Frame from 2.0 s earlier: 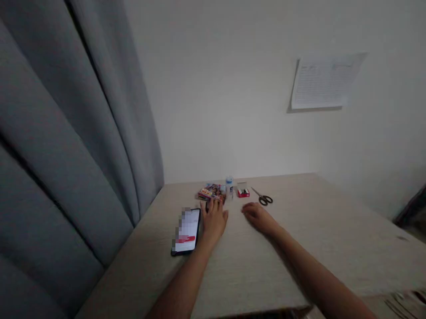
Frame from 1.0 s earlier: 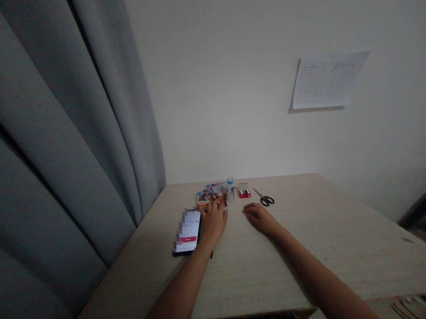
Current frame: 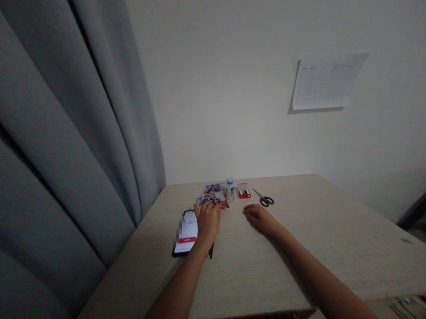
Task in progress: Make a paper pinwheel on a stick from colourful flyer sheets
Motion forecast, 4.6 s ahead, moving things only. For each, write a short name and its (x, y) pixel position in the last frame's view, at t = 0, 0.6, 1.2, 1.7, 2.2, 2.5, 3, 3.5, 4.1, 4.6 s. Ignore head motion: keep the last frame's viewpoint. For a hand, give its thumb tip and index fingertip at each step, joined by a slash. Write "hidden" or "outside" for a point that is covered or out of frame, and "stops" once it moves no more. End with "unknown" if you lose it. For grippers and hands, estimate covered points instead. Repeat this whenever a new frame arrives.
colourful square flyer sheet: (213, 200) (228, 211) (238, 218) (239, 222) (239, 222) (238, 222) (243, 219) (248, 216) (249, 219) (245, 220)
left hand: (219, 209)/(222, 206) (236, 225)/(238, 223) (235, 226)/(242, 222) (240, 227)/(238, 214) (241, 227)/(237, 213) (238, 228)/(234, 212) (231, 229)/(228, 211) unknown
right hand: (248, 217)/(243, 215) (253, 213)/(248, 211) (253, 210)/(246, 204) (245, 223)/(235, 212) (243, 222)/(237, 211) (243, 222)/(238, 211) (251, 217)/(242, 210) (258, 218)/(246, 210) (251, 218)/(246, 210) (246, 217)/(242, 209)

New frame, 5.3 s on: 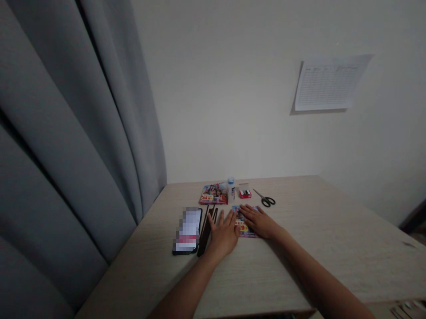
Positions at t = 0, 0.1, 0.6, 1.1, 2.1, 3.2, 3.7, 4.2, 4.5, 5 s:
left hand: (239, 226)/(239, 213) (239, 225)/(239, 213) (234, 222)/(234, 212) (237, 225)/(236, 213) (240, 223)/(238, 211) (236, 228)/(237, 219) (234, 234)/(234, 221) (238, 237)/(234, 222) (237, 236)/(235, 221) (238, 233)/(235, 221)
right hand: (244, 221)/(238, 210) (245, 221)/(239, 209) (248, 217)/(244, 205) (242, 224)/(235, 211) (245, 223)/(237, 211) (246, 220)/(244, 215) (252, 224)/(246, 218) (253, 234)/(247, 221) stops

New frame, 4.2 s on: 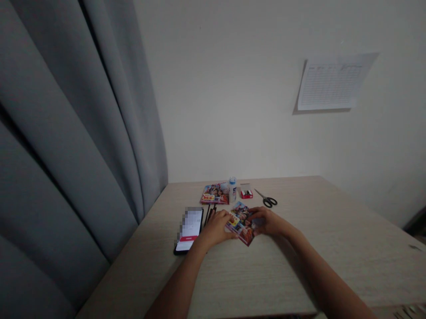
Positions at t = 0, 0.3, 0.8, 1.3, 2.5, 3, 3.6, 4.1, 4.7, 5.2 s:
colourful square flyer sheet: (244, 222) (244, 223) (243, 222) (241, 221) (242, 214) stops
left hand: (239, 237)/(235, 223) (238, 236)/(236, 221) (239, 234)/(236, 222) (238, 234)/(236, 221) (232, 218)/(234, 209) (233, 222)/(236, 215) (232, 218)/(235, 212) (231, 216)/(232, 214) (233, 217)/(230, 219) (233, 219)/(237, 214)
right hand: (254, 235)/(248, 222) (254, 235)/(248, 222) (253, 236)/(248, 222) (251, 230)/(247, 222) (254, 220)/(254, 222) (253, 215)/(249, 212) stops

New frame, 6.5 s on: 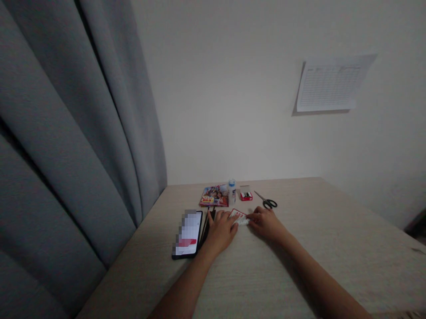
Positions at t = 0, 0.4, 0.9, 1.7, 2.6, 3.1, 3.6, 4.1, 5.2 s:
right hand: (250, 221)/(246, 217) (250, 220)/(246, 219) (250, 220)/(246, 219) (250, 220)/(246, 218) (250, 221)/(246, 219) (250, 222)/(248, 219) (244, 225)/(247, 214) (258, 223)/(259, 208) (247, 221)/(247, 216)

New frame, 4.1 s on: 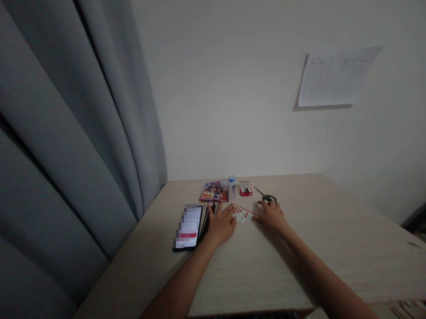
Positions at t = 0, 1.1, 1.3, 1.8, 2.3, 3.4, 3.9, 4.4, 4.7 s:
left hand: (236, 218)/(237, 208) (236, 218)/(237, 208) (236, 218)/(237, 208) (236, 218)/(237, 208) (237, 218)/(237, 208) (240, 218)/(235, 211) (239, 220)/(233, 208) (228, 219)/(227, 205) (224, 219)/(222, 206)
right hand: (257, 218)/(259, 203) (246, 216)/(247, 211) (249, 216)/(247, 210) (259, 217)/(256, 202) (262, 217)/(257, 201) (248, 219)/(244, 211) (245, 221)/(239, 211) stops

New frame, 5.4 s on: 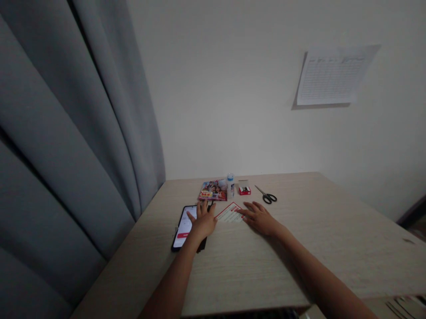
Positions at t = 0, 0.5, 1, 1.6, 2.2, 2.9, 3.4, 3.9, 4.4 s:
colourful square flyer sheet: (232, 214) (232, 213) (238, 211) (237, 212) (238, 212) (238, 217) (237, 220) (238, 226) (238, 227)
left hand: (213, 219)/(213, 204) (211, 220)/(212, 204) (220, 218)/(217, 201) (215, 219)/(213, 203) (227, 217)/(231, 204) (237, 225)/(235, 220) (238, 225)/(237, 211) (239, 230)/(238, 215) (238, 232)/(236, 212)
right hand: (244, 219)/(237, 210) (245, 219)/(238, 210) (252, 215)/(244, 208) (254, 216)/(245, 208) (253, 214)/(248, 212) (249, 215)/(245, 212) (246, 216)/(242, 216) (244, 220)/(242, 219) (242, 216)/(242, 215)

